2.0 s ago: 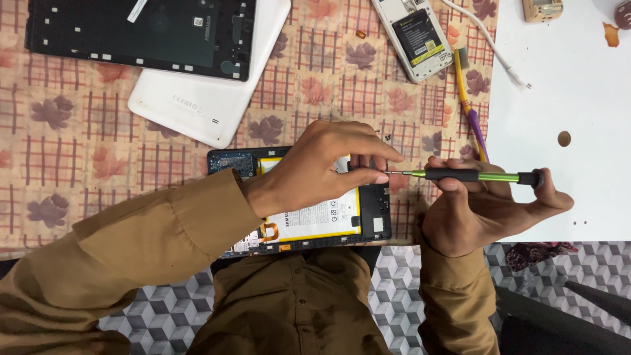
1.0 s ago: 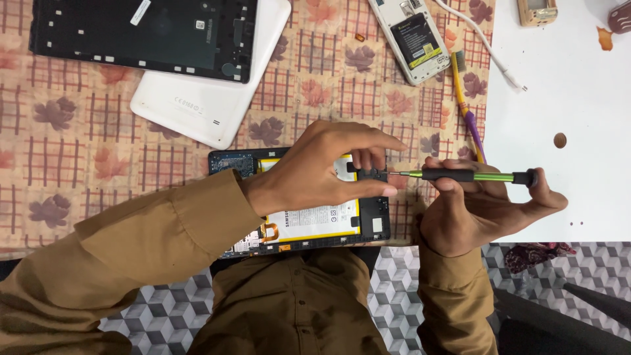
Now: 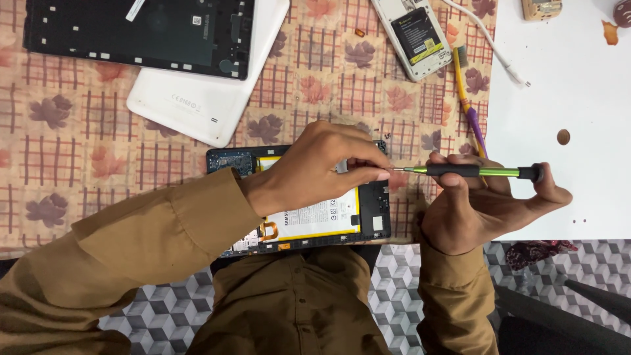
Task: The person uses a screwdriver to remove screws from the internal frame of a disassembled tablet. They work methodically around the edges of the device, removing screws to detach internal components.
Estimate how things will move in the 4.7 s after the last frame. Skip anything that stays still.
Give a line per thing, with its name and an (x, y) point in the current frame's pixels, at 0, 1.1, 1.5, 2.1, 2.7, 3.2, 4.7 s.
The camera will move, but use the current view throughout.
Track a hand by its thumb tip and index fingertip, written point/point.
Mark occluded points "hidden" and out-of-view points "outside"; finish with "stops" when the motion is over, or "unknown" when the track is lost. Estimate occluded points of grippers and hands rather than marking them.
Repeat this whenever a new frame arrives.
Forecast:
green and black precision screwdriver: (469, 171) (467, 174) (466, 174) (472, 180) (451, 205) (444, 201) (412, 192)
left hand: (381, 179)/(387, 173) (381, 180)/(382, 175) (382, 181)/(384, 172) (368, 178)/(380, 148) (365, 175)/(373, 141) stops
right hand: (452, 164)/(530, 171) (448, 167)/(532, 173) (448, 167)/(534, 173) (450, 175)/(532, 182) (437, 201)/(516, 212) (430, 195)/(504, 204) (382, 195)/(439, 188)

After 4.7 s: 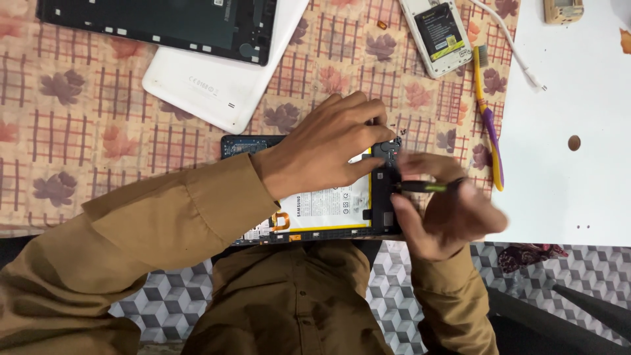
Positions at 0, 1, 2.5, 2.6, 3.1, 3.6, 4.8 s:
green and black precision screwdriver: (430, 186) (440, 190) (442, 194) (440, 195) (440, 188) (439, 186) (457, 185)
right hand: (396, 189)/(461, 183) (410, 191)/(492, 191) (426, 199)/(489, 199) (415, 197)/(489, 199) (399, 192)/(477, 191) (409, 192)/(475, 184) (427, 182)/(514, 177)

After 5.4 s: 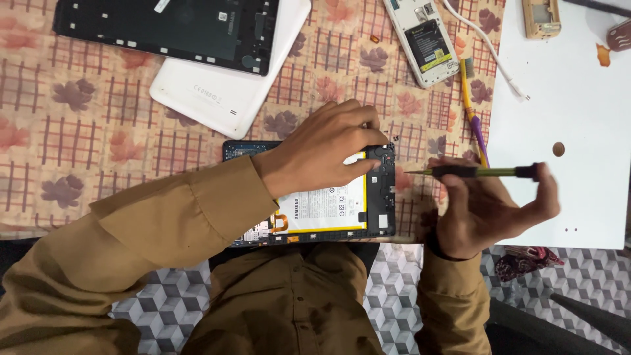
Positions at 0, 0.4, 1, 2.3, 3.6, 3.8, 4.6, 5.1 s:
green and black precision screwdriver: (471, 172) (485, 164) (463, 141) (473, 135) (478, 134) (479, 134) (480, 134) (450, 131)
left hand: (374, 168)/(379, 146) (367, 144)/(369, 140) (365, 147)/(367, 143) (383, 156)/(387, 134) (390, 149)/(392, 142) (388, 151)/(389, 144) (363, 130)/(371, 126) (358, 123)/(367, 120)
right hand: (452, 168)/(537, 166) (471, 157)/(546, 155) (455, 141)/(534, 143) (458, 131)/(537, 124) (461, 131)/(542, 125) (463, 132)/(546, 126) (462, 131)/(545, 126) (437, 138)/(524, 135)

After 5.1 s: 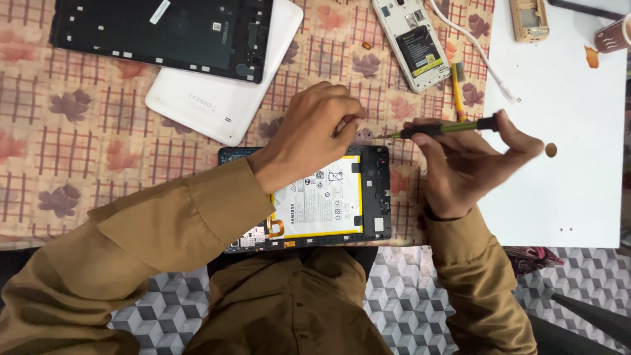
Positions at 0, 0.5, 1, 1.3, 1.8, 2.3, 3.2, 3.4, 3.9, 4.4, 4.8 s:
green and black precision screwdriver: (439, 128) (419, 123) (433, 120) (447, 115) (449, 115) (451, 117) (444, 123) (443, 123) (442, 124) (459, 171) (448, 206)
left hand: (350, 123)/(359, 120) (352, 124)/(359, 119) (355, 128)/(363, 123) (368, 146)/(376, 133) (375, 146)/(374, 138) (376, 146)/(375, 142) (372, 146)/(371, 143) (372, 146)/(371, 143) (374, 156)/(373, 141) (364, 177)/(372, 146) (367, 175)/(373, 144)
right hand: (427, 136)/(509, 129) (406, 130)/(465, 120) (422, 125)/(494, 110) (434, 117)/(513, 100) (436, 115)/(512, 97) (438, 116)/(514, 99) (429, 124)/(504, 111) (429, 125)/(505, 112) (428, 124)/(506, 110) (439, 169)/(516, 144) (432, 202)/(486, 186)

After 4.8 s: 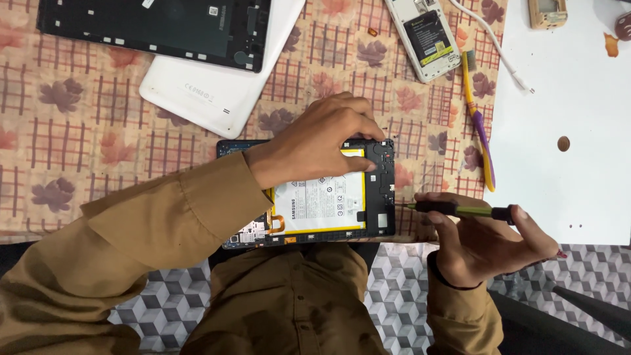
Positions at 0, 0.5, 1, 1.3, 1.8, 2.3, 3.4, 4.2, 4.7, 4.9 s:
green and black precision screwdriver: (456, 209) (465, 226) (450, 242) (455, 246) (444, 247) (436, 245) (444, 246) (430, 251) (432, 245) (434, 244)
right hand: (439, 205)/(498, 190) (449, 218)/(518, 227) (439, 235)/(502, 247) (446, 236)/(509, 251) (431, 241)/(492, 253) (409, 244)/(471, 251) (415, 241)/(485, 253) (411, 257)/(457, 252) (412, 245)/(480, 258) (406, 246)/(472, 249)

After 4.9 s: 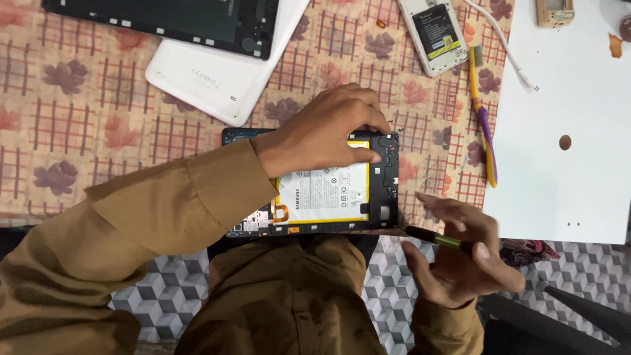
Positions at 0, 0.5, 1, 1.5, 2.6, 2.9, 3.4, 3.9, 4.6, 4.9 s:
green and black precision screwdriver: (438, 239) (441, 241) (440, 243) (446, 243) (487, 148) (453, 109) (442, 111) (457, 112) (472, 103) (470, 103)
left hand: (374, 165)/(382, 133) (374, 163)/(382, 133) (374, 164)/(383, 133) (373, 164)/(381, 134) (376, 148)/(398, 99) (371, 123)/(378, 112) (369, 117)/(376, 109) (370, 121)/(377, 113) (381, 145)/(382, 134) (384, 145)/(383, 136)
right hand: (409, 240)/(478, 245) (414, 252)/(478, 248) (416, 247)/(476, 255) (418, 231)/(492, 250) (467, 149)/(553, 128) (436, 112)/(516, 87) (421, 115)/(490, 95) (438, 111)/(520, 93) (448, 105)/(543, 85) (449, 102)/(543, 83)

